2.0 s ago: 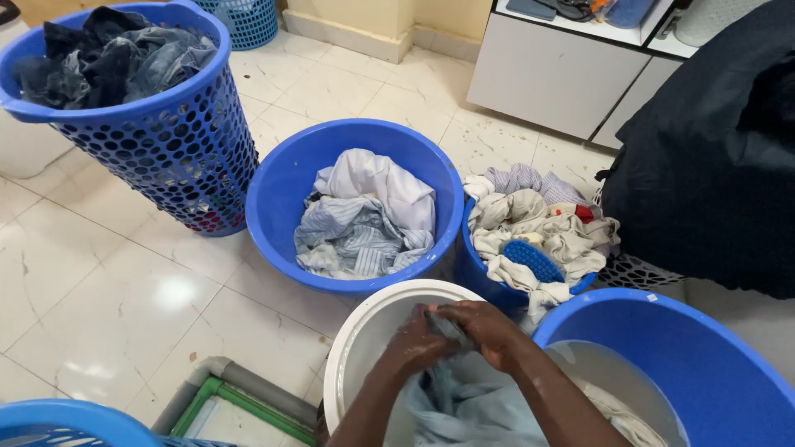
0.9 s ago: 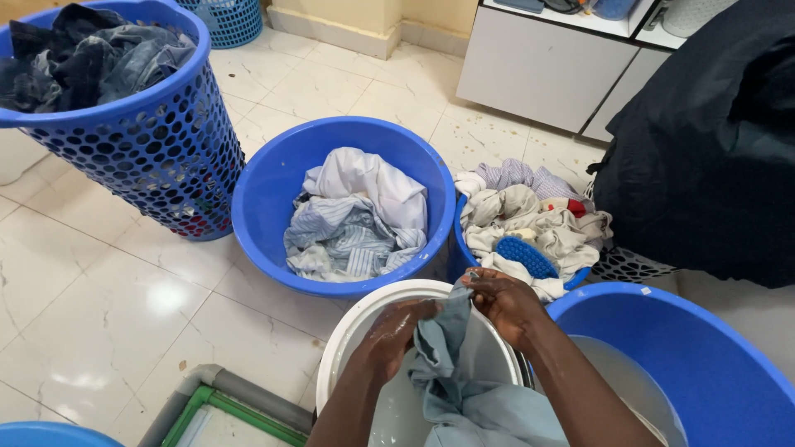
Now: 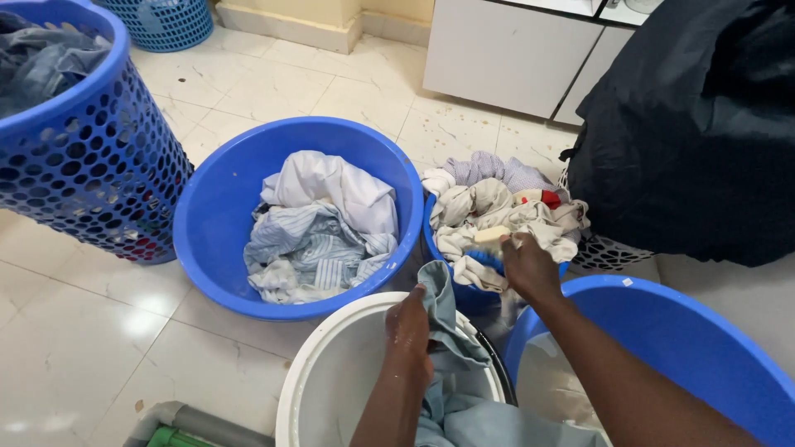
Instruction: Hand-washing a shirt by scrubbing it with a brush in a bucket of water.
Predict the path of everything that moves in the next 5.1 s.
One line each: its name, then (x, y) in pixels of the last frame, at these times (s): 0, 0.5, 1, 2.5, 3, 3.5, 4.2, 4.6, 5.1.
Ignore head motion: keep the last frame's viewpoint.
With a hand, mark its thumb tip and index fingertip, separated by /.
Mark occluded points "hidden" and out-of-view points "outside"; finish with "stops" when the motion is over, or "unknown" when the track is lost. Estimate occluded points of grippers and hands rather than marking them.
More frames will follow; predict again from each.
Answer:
light blue-grey shirt: (462, 379) (458, 359) (445, 353) (473, 446) outside (425, 442) outside outside (427, 446)
cream bar of soap: (492, 235) (486, 248) (511, 229) (401, 407) (431, 422) (434, 418) (437, 415) (435, 402) (431, 381)
left hand: (457, 278)/(449, 293) (446, 276)/(448, 293) (422, 274)/(432, 292) (374, 391)/(380, 412) (383, 363)/(396, 381) (355, 346)/(373, 361) (382, 371)/(394, 370) (411, 428)/(396, 401) (384, 363)/(404, 384)
right hand: (492, 256)/(493, 252) (489, 233)/(491, 231) (501, 233)/(503, 231) (401, 415)/(414, 413) (410, 382)/(419, 383) (394, 444)/(391, 426) (397, 362)/(395, 362) (402, 362)/(404, 352) (418, 362)/(420, 348)

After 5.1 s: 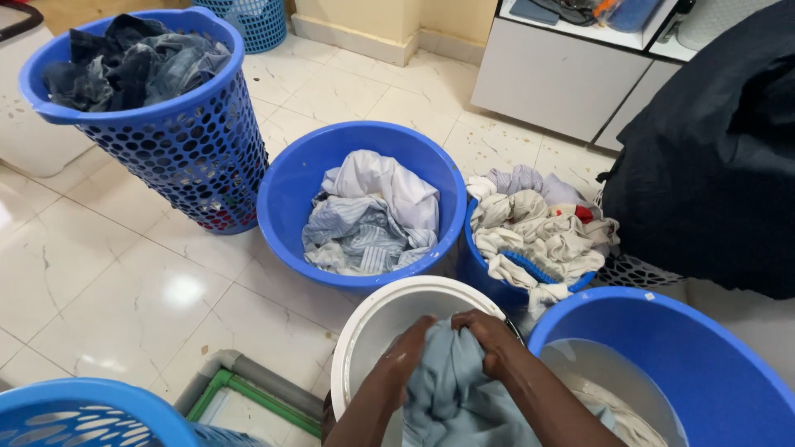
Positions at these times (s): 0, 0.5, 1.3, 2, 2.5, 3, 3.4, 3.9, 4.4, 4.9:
light blue-grey shirt: (457, 391) (474, 391) (526, 401) (501, 392) (520, 398) (455, 379) (453, 382) (460, 340) (526, 393) (500, 394)
cream bar of soap: (470, 331) (472, 304) (465, 298) (435, 319) (473, 302) (474, 286) (457, 326) (527, 265) (478, 284) (425, 320)
left hand: (431, 316)/(445, 335) (441, 331)/(447, 337) (430, 426)/(436, 403) (411, 276)/(418, 270) (425, 285)/(450, 291) (420, 356)/(395, 325) (440, 285)/(424, 275) (394, 255)/(400, 253) (442, 284)/(460, 277) (410, 308)/(415, 292)
right hand: (453, 330)/(455, 319) (438, 309)/(454, 329) (448, 284)/(455, 293) (409, 308)/(412, 315) (442, 292)/(444, 300) (454, 268)/(454, 263) (465, 282)/(473, 277) (490, 279)/(501, 266) (448, 291)/(465, 280) (404, 315)/(412, 316)

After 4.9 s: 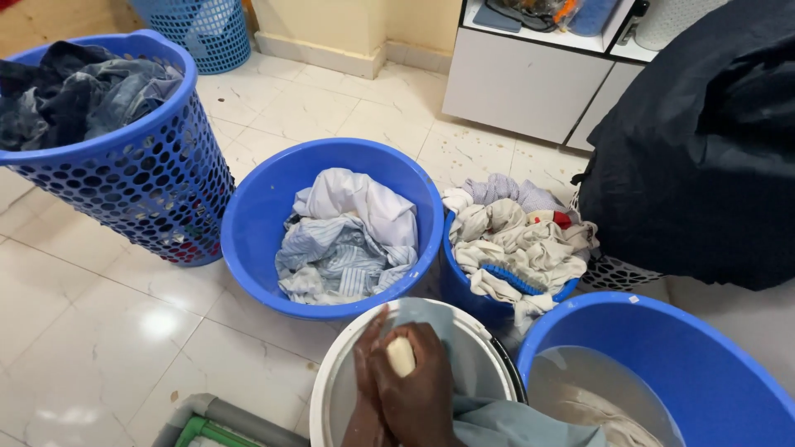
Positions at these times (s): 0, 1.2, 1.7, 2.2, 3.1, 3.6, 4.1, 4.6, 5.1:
light blue-grey shirt: (491, 416) (454, 385) (455, 400) (442, 386) (473, 437) (469, 436) (462, 417) (453, 397) (453, 386)
cream bar of soap: (400, 356) (534, 270) stops
left hand: (390, 332)/(394, 313) (419, 297)/(430, 298) (434, 323)/(432, 329) (417, 347)/(404, 348) (422, 335)/(426, 342) (410, 348)/(424, 344) (436, 327)/(417, 298) (426, 337)/(391, 309) (374, 335)/(395, 333)
right hand: (380, 347)/(388, 348) (524, 297)/(539, 290) (465, 318)/(475, 326) (431, 300)/(441, 332) (426, 306)/(441, 344) (431, 324)/(442, 348) (434, 305)/(424, 326) (450, 303)/(445, 320) (484, 281)/(474, 298)

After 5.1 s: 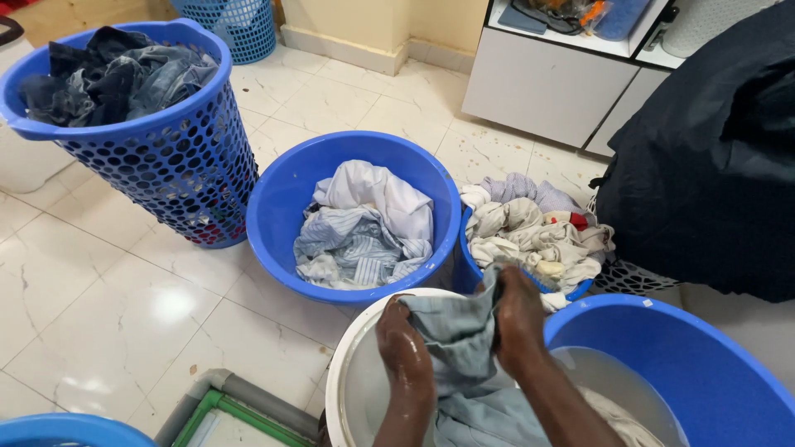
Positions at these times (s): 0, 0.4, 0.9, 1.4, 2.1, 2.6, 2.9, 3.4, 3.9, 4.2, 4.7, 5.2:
light blue-grey shirt: (466, 372) (497, 419) (470, 386) (533, 417) (458, 377) (458, 369) (454, 359) (459, 362) (528, 414) (472, 399) (467, 361) (462, 365)
blue scrubbing brush: (532, 277) (532, 277) (532, 277) (532, 277) (532, 277) (532, 277) (532, 277) (532, 277) (532, 277) (532, 277) (515, 271) (526, 248)
left hand: (392, 319)/(411, 319) (427, 315)/(437, 331) (467, 305)/(456, 321) (440, 319)/(439, 317) (430, 293)/(440, 280) (432, 303)/(430, 299) (417, 295)/(418, 284) (438, 289)/(439, 300) (447, 329)/(453, 337) (439, 321)/(447, 307) (448, 333)/(453, 300) (438, 327)/(445, 298)
right hand: (500, 275)/(490, 290) (438, 296)/(452, 344) (488, 260)/(505, 301) (428, 307)/(425, 328) (462, 293)/(470, 329) (476, 303)/(485, 317) (491, 283)/(501, 292) (494, 265)/(481, 272) (440, 303)/(447, 337) (452, 285)/(470, 328) (541, 291)/(539, 258) (534, 246)/(537, 239)

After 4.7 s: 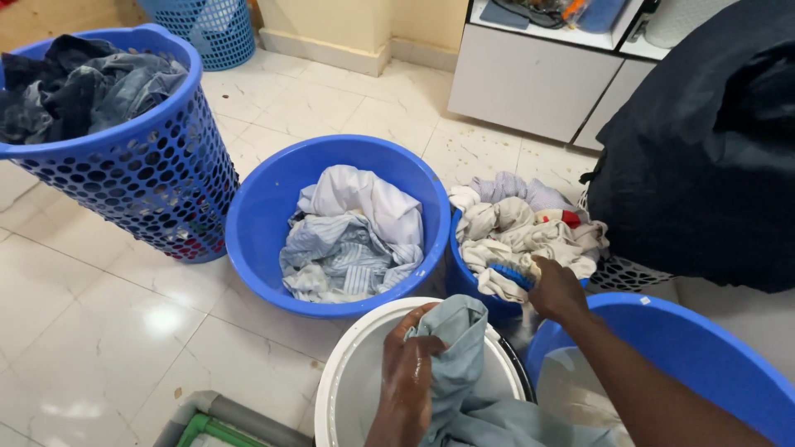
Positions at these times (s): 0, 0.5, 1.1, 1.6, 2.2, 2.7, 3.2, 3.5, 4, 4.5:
light blue-grey shirt: (466, 379) (460, 382) (461, 423) (451, 433) (446, 429) (452, 416) (450, 410) (442, 403) (455, 396) (464, 397)
blue scrubbing brush: (512, 274) (522, 251) (450, 323) (436, 343) (437, 338) (450, 323) (458, 320) (471, 300) (511, 335) (525, 322)
left hand: (444, 350)/(448, 312) (433, 343)/(440, 309) (448, 355)/(448, 308) (428, 364)/(435, 307) (435, 347)/(442, 305) (430, 366)/(432, 299) (429, 379)/(440, 307) (418, 370)/(436, 303) (434, 333)/(434, 324) (437, 318)/(435, 317)
right hand: (539, 294)/(535, 259) (531, 248)/(533, 240) (444, 320)/(455, 278) (431, 334)/(433, 289) (425, 335)/(425, 291) (435, 317)/(440, 277) (438, 320)/(441, 281) (456, 295)/(461, 260) (483, 322)/(482, 280) (499, 308)/(500, 275)

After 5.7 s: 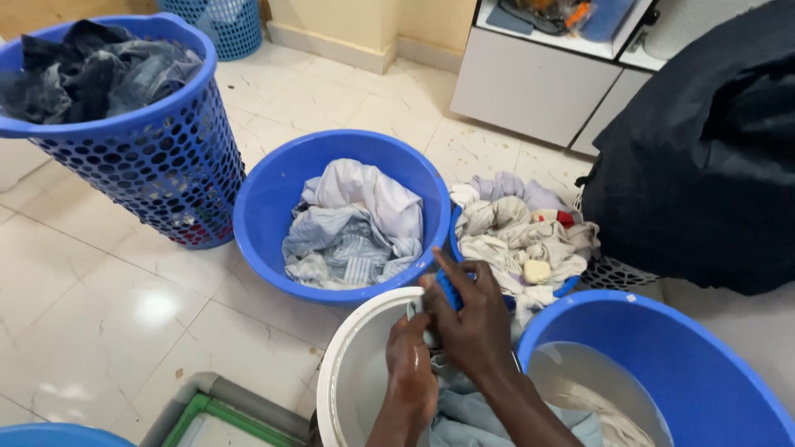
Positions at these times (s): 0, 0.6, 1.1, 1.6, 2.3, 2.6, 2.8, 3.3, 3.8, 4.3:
light blue-grey shirt: (462, 404) (466, 396) (462, 383) (462, 420) (453, 375) (451, 377) (445, 372) (471, 387) (469, 405) (468, 412)
blue scrubbing brush: (446, 292) (470, 284) (492, 314) (437, 298) (500, 317) (495, 359) (521, 331) (533, 324) (483, 321) (468, 299)
left hand: (423, 307)/(440, 302) (432, 332)/(439, 330) (426, 317)/(448, 288) (419, 322)/(430, 318) (414, 317)/(410, 311) (402, 313)/(402, 309) (390, 311)/(395, 309) (467, 331)/(468, 329) (437, 304)/(453, 292) (433, 314)/(449, 305)
right hand: (438, 291)/(443, 254) (448, 280)/(454, 251) (490, 265)/(479, 281) (430, 294)/(440, 264) (478, 279)/(491, 264) (467, 349)/(474, 304) (494, 319)/(505, 288) (518, 294)/(559, 279) (473, 289)/(485, 257) (443, 287)/(445, 261)

